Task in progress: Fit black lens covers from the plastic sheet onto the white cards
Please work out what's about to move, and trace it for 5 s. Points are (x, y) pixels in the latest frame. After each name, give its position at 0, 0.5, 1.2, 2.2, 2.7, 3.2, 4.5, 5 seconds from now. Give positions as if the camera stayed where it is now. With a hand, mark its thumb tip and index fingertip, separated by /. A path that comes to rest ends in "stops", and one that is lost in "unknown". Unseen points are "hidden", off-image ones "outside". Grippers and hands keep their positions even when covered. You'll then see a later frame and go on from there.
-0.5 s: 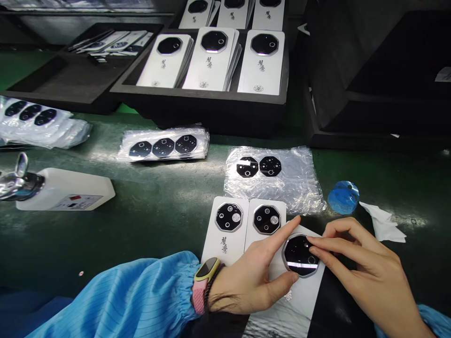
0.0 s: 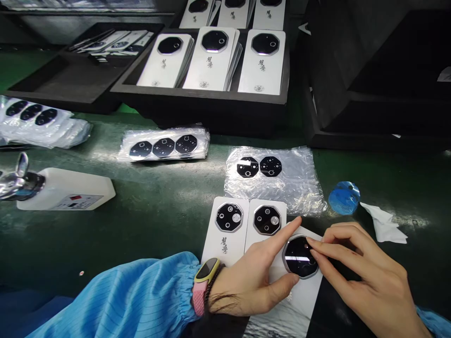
white card with octagonal camera ring: (290, 289) (289, 294) (288, 290) (290, 298) (280, 296) (281, 293) (304, 315) (299, 311)
black octagonal lens cover: (302, 256) (302, 262) (300, 250) (306, 272) (300, 273) (301, 269) (308, 300) (304, 291)
left hand: (293, 278)/(301, 217) (294, 287)/(305, 221) (294, 274)/(295, 210) (292, 290)/(315, 241) (282, 283)/(318, 256) (285, 269)/(313, 256) (296, 287)/(326, 269) (303, 289)/(328, 263)
right hand: (318, 245)/(308, 249) (318, 251)/(308, 255) (316, 262)/(323, 287) (310, 269)/(310, 291) (312, 278)/(311, 303) (303, 284)/(307, 294) (318, 291)/(291, 282) (308, 280)/(286, 266)

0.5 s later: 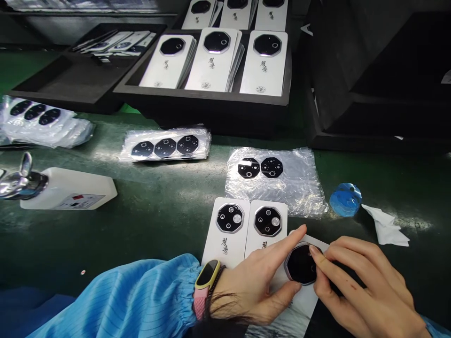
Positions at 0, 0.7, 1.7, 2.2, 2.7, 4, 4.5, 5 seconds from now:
white card with octagonal camera ring: (290, 297) (289, 293) (291, 301) (280, 300) (280, 296) (304, 319) (300, 313) (302, 313)
black octagonal lens cover: (303, 264) (301, 253) (308, 275) (301, 276) (302, 272) (309, 303) (305, 294) (303, 280)
left hand: (294, 289)/(306, 223) (295, 276)/(296, 212) (293, 293)/(316, 244) (283, 286)/(319, 259) (286, 271)/(314, 258) (297, 290)/(328, 272) (304, 292)/(329, 266) (301, 255)/(311, 244)
right hand: (319, 253)/(310, 257) (318, 265)/(324, 290) (311, 272)/(311, 294) (313, 282)/(313, 306) (304, 287)/(308, 296) (319, 294)/(292, 285) (309, 283)/(287, 269) (339, 278)/(314, 254)

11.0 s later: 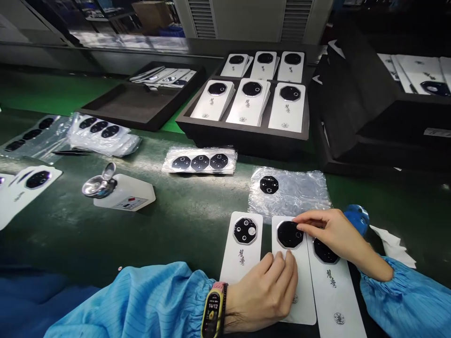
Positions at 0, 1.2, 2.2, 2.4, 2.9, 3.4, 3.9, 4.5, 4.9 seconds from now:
white card with octagonal camera ring: (292, 268) (292, 268) (292, 268) (292, 268) (292, 268) (292, 268) (292, 268) (297, 276) (302, 288)
black octagonal lens cover: (290, 234) (289, 233) (289, 233) (289, 233) (289, 232) (288, 232) (288, 234) (301, 249) (310, 267)
left hand: (289, 283)/(295, 260) (289, 280)/(293, 259) (289, 281)/(293, 259) (289, 281)/(294, 257) (288, 281)/(295, 256) (288, 282)/(295, 258) (289, 281)/(294, 260) (290, 236)/(289, 224) (300, 279)/(290, 296)
right hand: (296, 223)/(289, 223) (295, 222)/(288, 226) (295, 222)/(287, 228) (296, 220)/(287, 229) (297, 220)/(288, 229) (310, 228)/(289, 232) (309, 217)/(297, 221) (310, 228)/(316, 239) (317, 237)/(321, 249)

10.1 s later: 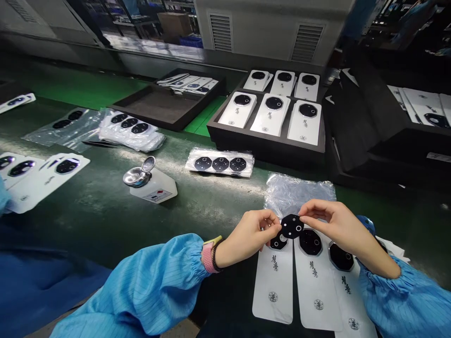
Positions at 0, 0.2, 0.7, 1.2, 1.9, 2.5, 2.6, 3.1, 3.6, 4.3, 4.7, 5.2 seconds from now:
black octagonal lens cover: (292, 226) (289, 226) (276, 233) (275, 232) (276, 234) (276, 233) (276, 233) (276, 233) (276, 234) (277, 236) (277, 236) (280, 242)
left hand: (282, 225)/(277, 233) (277, 225)/(274, 233) (279, 280)/(282, 262) (279, 281)/(282, 261) (279, 277)/(282, 261) (278, 276)/(282, 260) (279, 276)/(283, 259) (279, 277)/(284, 260) (278, 278)/(284, 260) (280, 275)/(285, 262) (275, 251)/(269, 213) (282, 259)/(270, 228)
right hand: (298, 216)/(300, 220) (294, 216)/(291, 217) (283, 225)/(278, 228) (281, 224)/(276, 228) (283, 224)/(276, 228) (282, 224)/(278, 231) (283, 223)/(278, 232) (298, 231)/(278, 231) (301, 239)/(281, 234) (304, 251)/(284, 246) (298, 241)/(293, 224) (298, 249)/(292, 222)

